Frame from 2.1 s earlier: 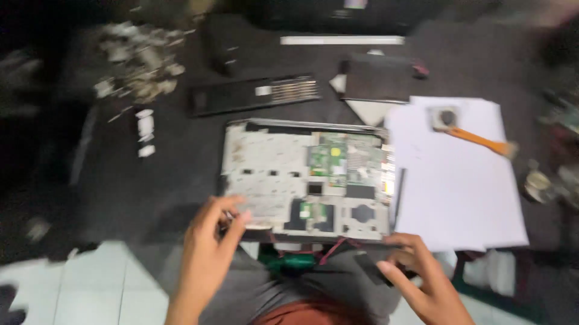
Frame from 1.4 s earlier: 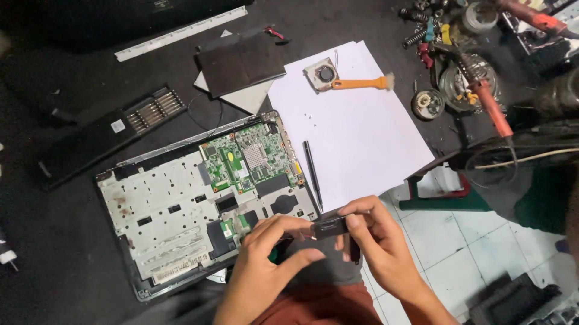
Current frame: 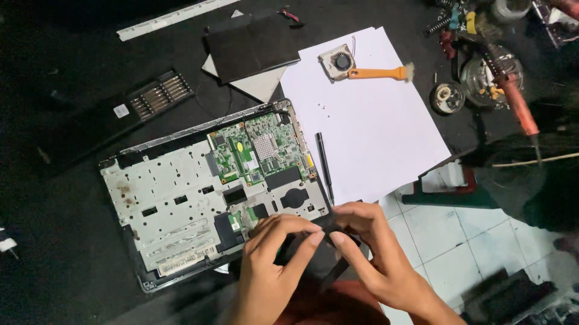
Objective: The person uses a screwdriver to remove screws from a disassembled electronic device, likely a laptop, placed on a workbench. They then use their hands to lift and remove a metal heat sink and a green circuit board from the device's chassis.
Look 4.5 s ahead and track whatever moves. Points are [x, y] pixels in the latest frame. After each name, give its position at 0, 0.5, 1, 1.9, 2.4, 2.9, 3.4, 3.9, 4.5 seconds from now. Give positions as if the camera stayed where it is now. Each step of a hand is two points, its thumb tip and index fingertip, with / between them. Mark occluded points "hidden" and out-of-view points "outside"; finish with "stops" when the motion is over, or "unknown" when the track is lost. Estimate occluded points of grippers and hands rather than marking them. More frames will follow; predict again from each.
small black speaker module with wires: [329, 229] [315, 223] [318, 220] [315, 224] [315, 217] [322, 216] [325, 217] [322, 220] [325, 207]
left hand: [315, 233]/[317, 232] [296, 224]/[298, 231] [299, 227]/[310, 225] [317, 228]/[306, 223] [314, 225]/[305, 223] [309, 227]/[307, 226] [315, 230]/[309, 229] [305, 225]/[311, 223] [311, 217]/[315, 223]
right hand: [339, 237]/[335, 210] [309, 237]/[328, 204] [317, 233]/[313, 210] [322, 229]/[313, 215] [319, 223]/[326, 222] [322, 225]/[332, 224] [335, 227]/[332, 224] [329, 227]/[329, 214] [326, 226]/[320, 212]

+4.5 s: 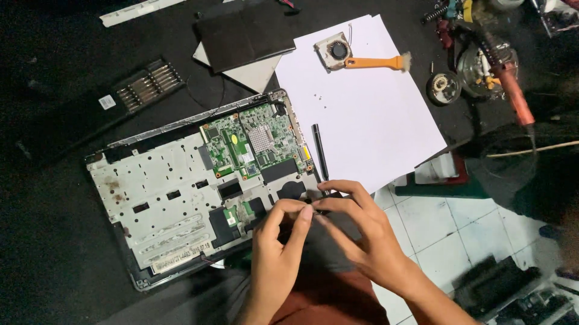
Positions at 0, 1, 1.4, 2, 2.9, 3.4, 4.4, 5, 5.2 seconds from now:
small black speaker module with wires: [321, 200] [324, 172] [322, 170] [319, 170] [319, 168] [318, 169] [316, 188] [311, 192] [311, 193]
left hand: [307, 211]/[312, 216] [304, 199]/[301, 184] [300, 196]/[293, 187] [300, 197]/[298, 185] [303, 201]/[298, 180] [304, 201]/[297, 185] [296, 198]/[296, 185] [280, 216]/[278, 204] [292, 228]/[284, 209]
right hand: [322, 220]/[317, 206] [321, 184]/[315, 177] [318, 175]/[311, 172] [313, 174]/[307, 173] [312, 174]/[308, 171] [313, 172]/[305, 167] [325, 189]/[323, 170] [325, 190]/[332, 171] [325, 189]/[333, 174]

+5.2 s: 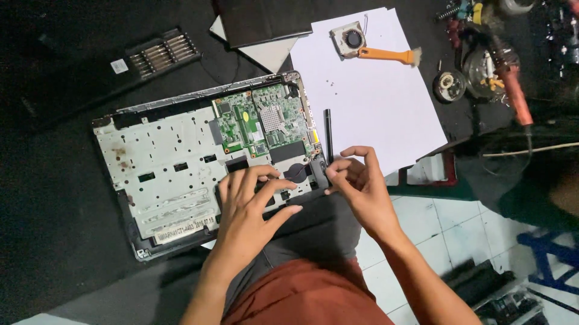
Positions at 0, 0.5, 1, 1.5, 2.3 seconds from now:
left hand: [299, 208]/[292, 188] [293, 203]/[291, 198] [294, 199]/[289, 195] [305, 183]/[298, 175] [296, 167]/[289, 168]
right hand: [333, 172]/[341, 158] [329, 174]/[339, 157] [327, 172]/[324, 162] [314, 175]/[321, 162] [317, 173]/[329, 162]

